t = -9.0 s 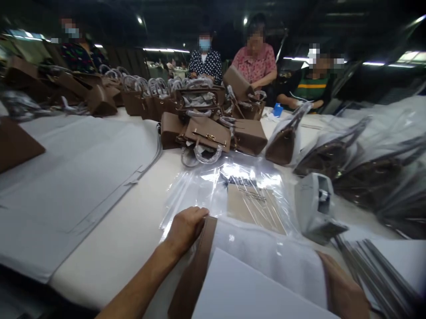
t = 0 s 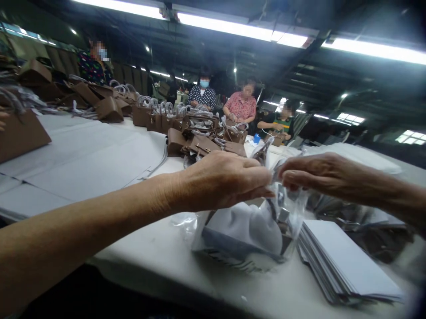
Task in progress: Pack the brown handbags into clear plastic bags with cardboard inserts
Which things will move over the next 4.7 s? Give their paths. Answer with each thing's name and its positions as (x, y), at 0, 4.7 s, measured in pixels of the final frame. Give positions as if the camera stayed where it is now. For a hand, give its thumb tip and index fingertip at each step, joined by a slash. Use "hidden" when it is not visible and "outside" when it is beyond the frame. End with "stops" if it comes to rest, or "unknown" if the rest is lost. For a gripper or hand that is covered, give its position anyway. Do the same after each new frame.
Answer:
right hand: (279, 188)/(279, 189) (230, 205)/(225, 193)

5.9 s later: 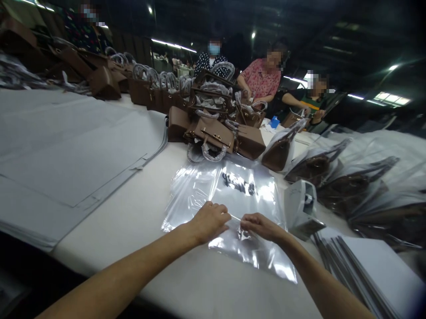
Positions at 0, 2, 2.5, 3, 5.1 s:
clear plastic bag with black logo: (246, 213) hidden (227, 202) (244, 201) (247, 208)

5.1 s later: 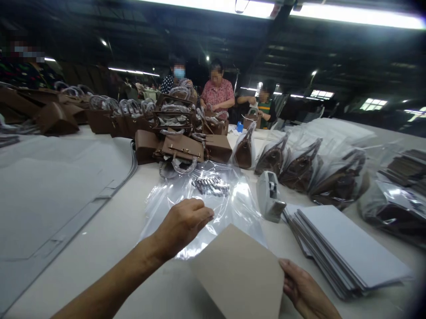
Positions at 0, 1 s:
tan cardboard insert: (238, 273) (208, 194)
right hand: (278, 262)/(279, 267) (228, 235)/(222, 223)

